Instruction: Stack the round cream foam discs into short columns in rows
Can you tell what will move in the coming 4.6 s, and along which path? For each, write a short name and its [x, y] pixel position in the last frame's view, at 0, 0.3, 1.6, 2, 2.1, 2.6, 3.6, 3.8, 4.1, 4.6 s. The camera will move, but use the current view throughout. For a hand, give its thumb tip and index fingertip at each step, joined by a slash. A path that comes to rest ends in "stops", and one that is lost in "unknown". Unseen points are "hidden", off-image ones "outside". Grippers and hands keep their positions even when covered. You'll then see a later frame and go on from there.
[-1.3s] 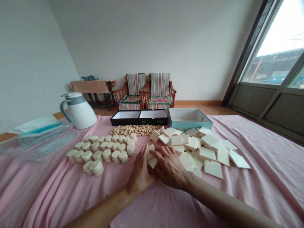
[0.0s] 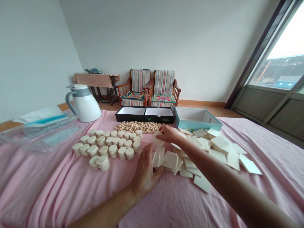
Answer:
heap of cream foam squares: [197, 152] [197, 152] [191, 155] [187, 155] [187, 155] [192, 155] [188, 157] [191, 157] [186, 158] [185, 159]
left hand: [159, 166]/[152, 144] [159, 167]/[153, 144] [162, 172]/[159, 146] [173, 184]/[166, 150] [174, 186]/[168, 151] [175, 188]/[169, 152] [191, 192]/[191, 155] [197, 191]/[201, 159] [187, 179]/[195, 162] [182, 165]/[182, 154]
right hand: [158, 137]/[159, 132] [166, 133]/[165, 133] [211, 124]/[214, 128] [206, 131]/[211, 134] [206, 131]/[211, 134] [205, 124]/[203, 122] [198, 131]/[200, 137] unknown

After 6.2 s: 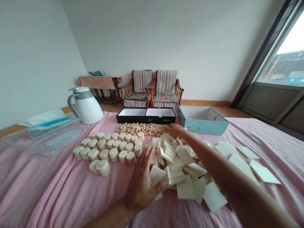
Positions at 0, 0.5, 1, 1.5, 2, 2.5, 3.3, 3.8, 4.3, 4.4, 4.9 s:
cream foam square: hidden hidden hidden hidden hidden [181, 135] [196, 141] [195, 135] [195, 135] [195, 130] [188, 160]
left hand: [165, 177]/[153, 148] [165, 177]/[153, 149] [165, 176]/[152, 149] [164, 175]/[153, 148] [165, 176]/[153, 148] [165, 174]/[154, 149] [164, 171]/[155, 148] stops
right hand: [165, 127]/[170, 129] [173, 135]/[171, 132] [169, 138]/[168, 138] [163, 144]/[165, 142] [169, 138]/[164, 133] [177, 140]/[180, 132] [201, 148]/[190, 139] [195, 138]/[197, 138] [195, 139]/[191, 133] [195, 138]/[190, 131] [191, 176]/[181, 156]

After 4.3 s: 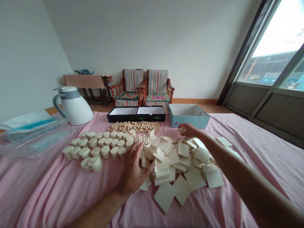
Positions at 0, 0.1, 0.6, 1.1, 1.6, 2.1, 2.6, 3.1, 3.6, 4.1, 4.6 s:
cream foam square: [181, 130] [181, 125] [172, 150] hidden hidden hidden hidden hidden hidden hidden hidden
cream foam square: hidden hidden hidden hidden hidden hidden [166, 136] [168, 130] stops
left hand: [152, 162]/[144, 142] [152, 161]/[144, 142] [153, 160]/[146, 143] [145, 157]/[144, 143] [140, 156]/[140, 142] stops
right hand: [182, 133]/[178, 129] [181, 132]/[177, 126] [174, 162]/[166, 147] [160, 182]/[145, 171] [177, 131]/[176, 130] [186, 139]/[186, 142] [171, 137]/[171, 140] [172, 129]/[170, 130] [177, 136]/[174, 136] [175, 140]/[166, 134] [169, 135]/[167, 128]

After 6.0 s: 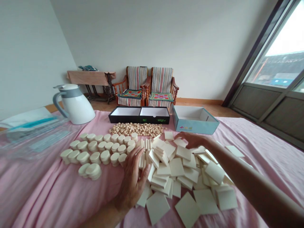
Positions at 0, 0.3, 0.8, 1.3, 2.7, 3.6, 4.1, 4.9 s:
cream foam square: [181, 142] [178, 136] [168, 133] [169, 135] [171, 135] hidden hidden hidden
cream foam square: [183, 153] [183, 153] [183, 153] [183, 153] [183, 153] [183, 153] [183, 151] [171, 132]
right hand: [186, 149]/[175, 140] [181, 144]/[175, 136] [169, 140]/[164, 129] [171, 141]/[164, 131] unknown

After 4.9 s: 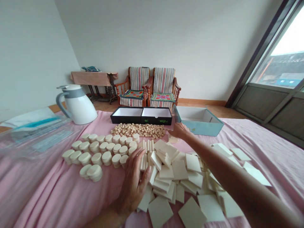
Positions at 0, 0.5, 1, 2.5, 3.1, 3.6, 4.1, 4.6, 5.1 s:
cream foam square: hidden [161, 145] [176, 131] [176, 134] [176, 134] [176, 134] [176, 134] hidden hidden
cream foam square: hidden hidden hidden hidden hidden hidden [165, 138] [163, 137] [167, 127]
right hand: [168, 131]/[173, 130] [163, 150]/[167, 152] [179, 128]/[178, 130] [166, 163]/[161, 155] [183, 165]/[167, 154] [181, 164]/[170, 155] [178, 128]/[175, 128] [165, 143]/[163, 138] [167, 133]/[164, 126]

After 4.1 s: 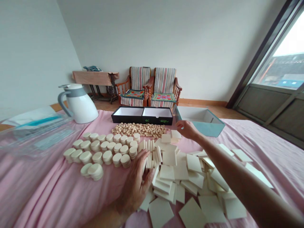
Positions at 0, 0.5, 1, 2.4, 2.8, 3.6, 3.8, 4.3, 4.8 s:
cream foam square: [169, 158] [169, 158] [169, 158] [169, 158] [169, 158] [170, 159] [169, 157] [180, 147] [187, 140]
cream foam square: [166, 138] [164, 137] [168, 127] [174, 132] stops
right hand: [179, 128]/[176, 128] [166, 143]/[163, 138] [167, 133]/[165, 126] [183, 136]/[180, 133] [181, 138]/[178, 136] [173, 166]/[166, 154] [174, 164]/[167, 154] [187, 137]/[189, 137] [193, 130]/[193, 133]

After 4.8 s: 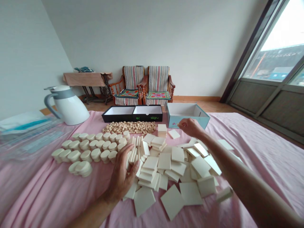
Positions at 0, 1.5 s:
left hand: [137, 161]/[134, 147] [181, 227]/[192, 205]
right hand: [179, 124]/[180, 127] [216, 130]/[213, 133]

